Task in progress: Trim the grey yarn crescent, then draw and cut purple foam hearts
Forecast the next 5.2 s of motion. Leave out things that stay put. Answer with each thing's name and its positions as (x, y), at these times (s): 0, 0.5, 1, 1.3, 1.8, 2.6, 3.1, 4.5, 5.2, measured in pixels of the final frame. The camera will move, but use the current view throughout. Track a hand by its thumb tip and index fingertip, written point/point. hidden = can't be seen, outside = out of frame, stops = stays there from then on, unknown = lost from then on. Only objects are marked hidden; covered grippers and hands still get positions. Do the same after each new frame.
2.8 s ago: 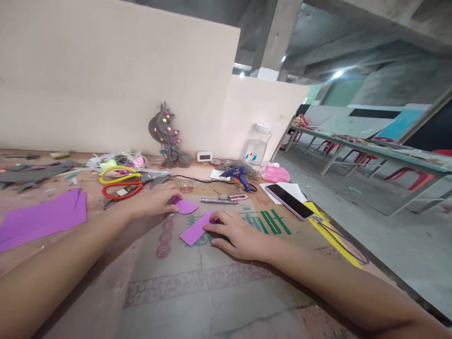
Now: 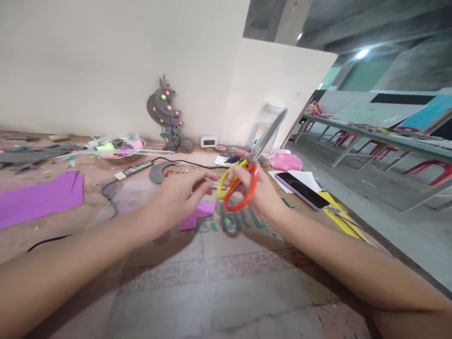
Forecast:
scissors with orange and yellow handles: (251, 165) (251, 173) (251, 183) (242, 193) (243, 199) stops
curved purple foam piece with drawn hearts: (203, 209) (201, 210) (204, 171) (202, 166) (203, 170) (203, 173) (203, 176) (203, 173) (208, 183)
left hand: (209, 189)/(214, 186) (194, 216)/(194, 205) (206, 167)/(198, 171) (206, 162)/(206, 157) (211, 167)/(210, 169) (214, 169)/(212, 172) (213, 171)/(209, 174) (213, 170)/(210, 174) (211, 177)/(215, 181)

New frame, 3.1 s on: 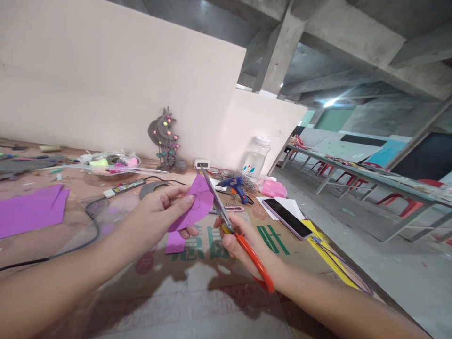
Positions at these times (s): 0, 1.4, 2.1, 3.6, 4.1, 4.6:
left hand: (205, 197)/(201, 199) (205, 196)/(201, 198) (203, 202)/(206, 206) (200, 196)/(205, 198) (193, 191)/(199, 189) unknown

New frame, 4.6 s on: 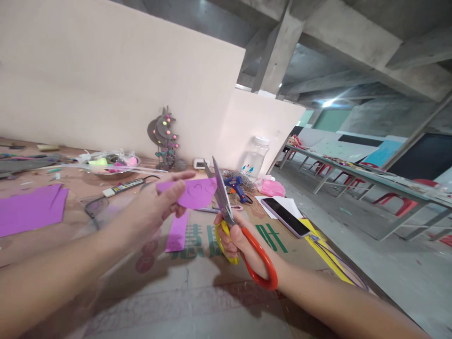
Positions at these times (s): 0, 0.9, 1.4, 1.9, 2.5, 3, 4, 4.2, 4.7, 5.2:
curved purple foam piece with drawn hearts: (191, 197) (183, 198) (183, 197) (183, 194) (186, 184) (186, 181) (186, 184) (187, 182) (190, 177) (190, 176)
right hand: (232, 225)/(219, 226) (230, 243)/(214, 232) (230, 243)/(214, 231) (229, 239)/(214, 231) (229, 234)/(216, 231) (228, 238)/(214, 231) (232, 239)/(213, 230) (230, 238)/(214, 230) (229, 238)/(213, 232) (227, 239)/(212, 232)

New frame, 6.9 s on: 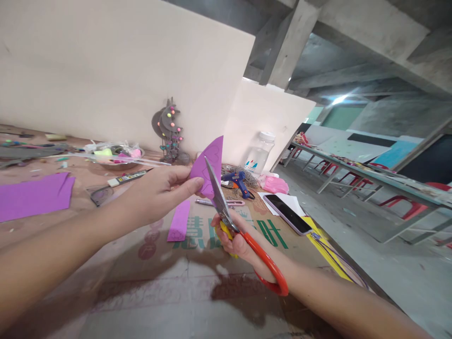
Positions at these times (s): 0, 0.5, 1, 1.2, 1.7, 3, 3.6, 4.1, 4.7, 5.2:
curved purple foam piece with drawn hearts: (208, 168) (213, 170) (218, 170) (218, 170) (216, 171) (196, 185) (197, 182) (198, 175) (199, 171) (200, 169)
left hand: (205, 179)/(204, 196) (202, 178)/(186, 199) (201, 177)/(183, 197) (201, 178)/(185, 198) (196, 180)/(194, 196) (207, 204)/(199, 218) (207, 198)/(198, 213) (202, 190)/(194, 204) (200, 185)/(191, 198) (198, 180)/(188, 196)

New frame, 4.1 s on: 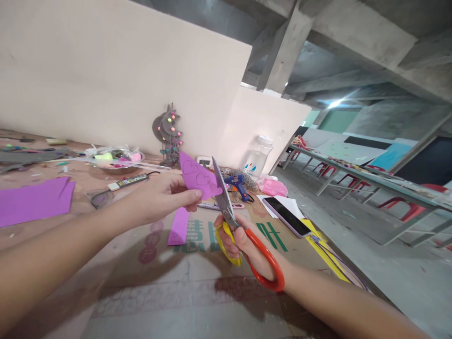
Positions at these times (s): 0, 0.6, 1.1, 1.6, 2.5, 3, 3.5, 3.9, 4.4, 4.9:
curved purple foam piece with drawn hearts: (198, 179) (199, 175) (200, 173) (203, 171) (210, 168) (216, 174) (222, 175) (223, 176) (226, 179) (227, 181)
left hand: (203, 193)/(194, 207) (200, 188)/(191, 202) (198, 184)/(188, 199) (197, 181)/(185, 196) (213, 194)/(207, 203) (217, 203)/(219, 206) (215, 199)/(210, 205) (213, 197)/(203, 204) stops
right hand: (234, 227)/(218, 228) (234, 230)/(217, 227) (232, 232)/(215, 228) (230, 235)/(216, 229) stops

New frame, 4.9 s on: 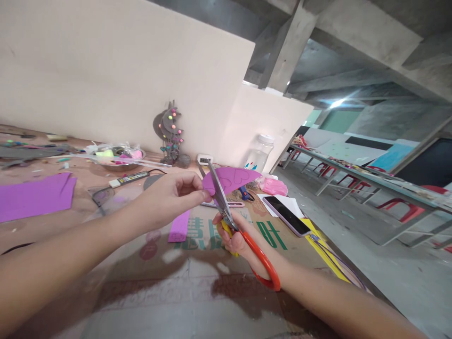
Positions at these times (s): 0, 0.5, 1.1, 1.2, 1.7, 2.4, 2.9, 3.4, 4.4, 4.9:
curved purple foam piece with drawn hearts: (229, 179) (229, 177) (230, 181) (230, 181) (231, 184) (228, 192) stops
left hand: (211, 193)/(204, 201) (212, 193)/(205, 202) (210, 192)/(203, 199) (211, 191)/(203, 199) (206, 190)/(199, 196) (205, 186)/(195, 194) (207, 188)/(197, 198) (207, 192)/(201, 200) (208, 191)/(199, 199) (205, 187)/(198, 198)

